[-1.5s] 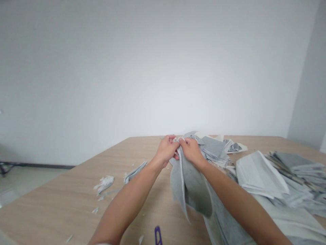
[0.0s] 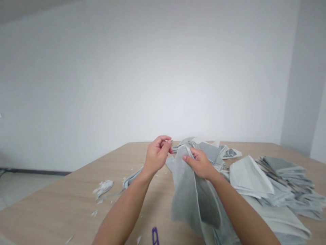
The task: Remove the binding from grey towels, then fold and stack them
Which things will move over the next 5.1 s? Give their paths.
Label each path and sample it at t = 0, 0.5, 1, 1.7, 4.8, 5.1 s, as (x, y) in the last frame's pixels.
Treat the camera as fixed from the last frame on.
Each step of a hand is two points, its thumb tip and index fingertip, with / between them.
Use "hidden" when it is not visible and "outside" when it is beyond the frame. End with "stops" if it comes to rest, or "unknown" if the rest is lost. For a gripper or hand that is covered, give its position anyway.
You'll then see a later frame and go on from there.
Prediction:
grey towel with white edging: (191, 192) (186, 197) (191, 194) (190, 188) (176, 194) (175, 195)
left hand: (172, 142)/(172, 140) (179, 166)/(180, 161) (172, 185)/(169, 184) (166, 185)/(159, 189) (164, 184)/(163, 185) (162, 179)/(159, 168)
right hand: (183, 157)/(181, 157) (185, 163)/(182, 164) (186, 163)/(184, 165) (195, 158)/(192, 159) (187, 185)/(189, 184) (190, 175)/(193, 174)

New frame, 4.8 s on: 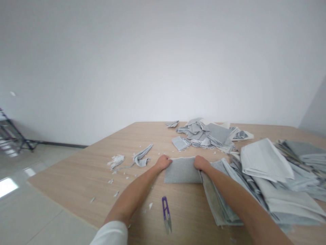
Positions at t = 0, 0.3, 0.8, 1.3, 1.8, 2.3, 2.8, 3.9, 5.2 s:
grey towel with white edging: (182, 171) (182, 171) (184, 172) (185, 172) (195, 153) (225, 161) (256, 171) (243, 198) (241, 194)
small grey towel: (180, 144) (180, 144) (180, 144) (180, 144) (180, 144) (180, 144) (180, 144) (180, 144) (182, 113)
left hand: (171, 161)/(170, 162) (169, 157)/(166, 147) (178, 166)/(169, 164) (171, 164)/(171, 162) (182, 143)/(184, 139) (207, 132)/(209, 129) (232, 144)/(232, 144) (222, 173)/(229, 167) (176, 112)/(175, 117)
right hand: (194, 164)/(196, 162) (197, 155)/(200, 154) (194, 163)/(197, 164) (193, 160)/(195, 161) (196, 153)/(205, 141) (225, 158)/(219, 156) (259, 170)/(249, 168) (222, 182)/(223, 164) (221, 188)/(217, 176)

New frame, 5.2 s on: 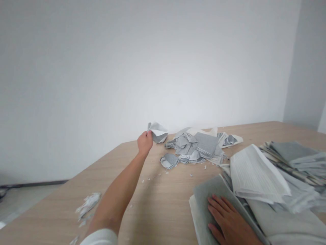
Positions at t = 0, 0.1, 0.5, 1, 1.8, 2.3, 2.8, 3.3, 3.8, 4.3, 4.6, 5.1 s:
small grey towel: (158, 133) (159, 136) (188, 199) (189, 233) (201, 194) (228, 211) (228, 206) stops
large heather-grey towel: (169, 161) (169, 161) (169, 161) (169, 161) (169, 161) (169, 161) (169, 161) (169, 161) (171, 161) (173, 160) (168, 159) (153, 158)
left hand: (151, 133)/(152, 138) (154, 135)/(154, 141) (175, 185)/(177, 189) (174, 212)/(184, 212) (184, 194)/(185, 191) (216, 185)/(219, 179) (213, 177)/(213, 171) (187, 165)/(190, 161) unknown
right hand: (214, 227)/(207, 208) (215, 227)/(207, 208) (201, 209)/(208, 175) (189, 206)/(190, 207) (222, 191)/(219, 184) outside/(237, 243) outside (213, 210)/(210, 192) (216, 214)/(209, 208) unknown

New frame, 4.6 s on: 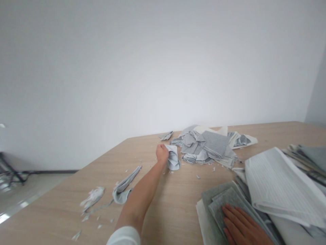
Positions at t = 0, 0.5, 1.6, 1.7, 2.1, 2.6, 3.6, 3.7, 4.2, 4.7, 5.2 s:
large heather-grey towel: (173, 157) (156, 157) (176, 201) (173, 218) outside outside outside outside (106, 222) (133, 212) (113, 218)
left hand: (162, 145)/(164, 146) (147, 122)/(149, 128) (144, 140)/(147, 152) (139, 138)/(139, 152) (118, 128)/(122, 140) (100, 110)/(112, 125) outside/(9, 89) outside/(9, 89) (60, 149)/(71, 109) (103, 159)/(115, 133) (73, 120)/(86, 123)
right hand: (231, 230)/(221, 221) (230, 233)/(222, 224) (197, 152)/(205, 159) (194, 149)/(204, 155) (191, 149)/(188, 149) (184, 163)/(178, 175) (177, 181)/(176, 180) (182, 178)/(180, 175) (198, 127)/(193, 125) (200, 118)/(197, 118) (176, 142)/(194, 146)

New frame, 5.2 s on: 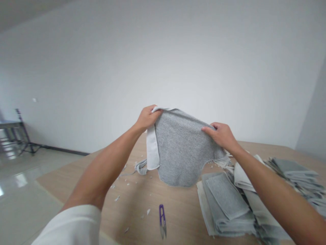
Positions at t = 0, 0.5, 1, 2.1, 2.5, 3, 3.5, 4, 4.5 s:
large heather-grey towel: (182, 146) (188, 151) (187, 151) (176, 154) (172, 154) (173, 147) (177, 144) (181, 144) (184, 146)
left hand: (162, 112)/(162, 114) (160, 123)/(162, 123) (155, 122)/(158, 122) (143, 109)/(146, 110) (141, 108)/(145, 110) (137, 107)/(141, 106) (138, 107)/(142, 105) (140, 106)/(141, 101) (142, 106)/(143, 109)
right hand: (203, 128)/(209, 134) (210, 128)/(212, 133) (209, 131)/(209, 134) (209, 147)/(209, 145) (210, 151)/(210, 152) (214, 137)/(216, 140) (224, 128)/(222, 127) (229, 124)/(227, 123) (233, 120)/(230, 120)

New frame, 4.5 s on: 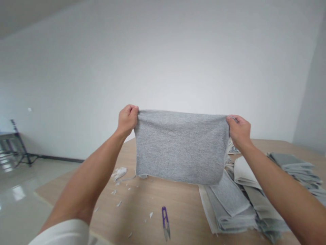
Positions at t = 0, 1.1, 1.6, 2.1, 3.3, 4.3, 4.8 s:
large heather-grey towel: (181, 146) (189, 142) (193, 193) (191, 167) (193, 173) (201, 171) (199, 174)
left hand: (137, 109)/(139, 113) (116, 102)/(126, 108) (163, 108)/(164, 115) (191, 115)/(191, 121) (192, 122)/(193, 124) (183, 156)/(188, 154) (186, 162)/(189, 156)
right hand: (227, 118)/(225, 118) (277, 110)/(266, 109) (212, 117)/(205, 117) (200, 120)/(194, 123) (198, 122)/(194, 125) (197, 126)/(193, 126) (196, 127)/(193, 127)

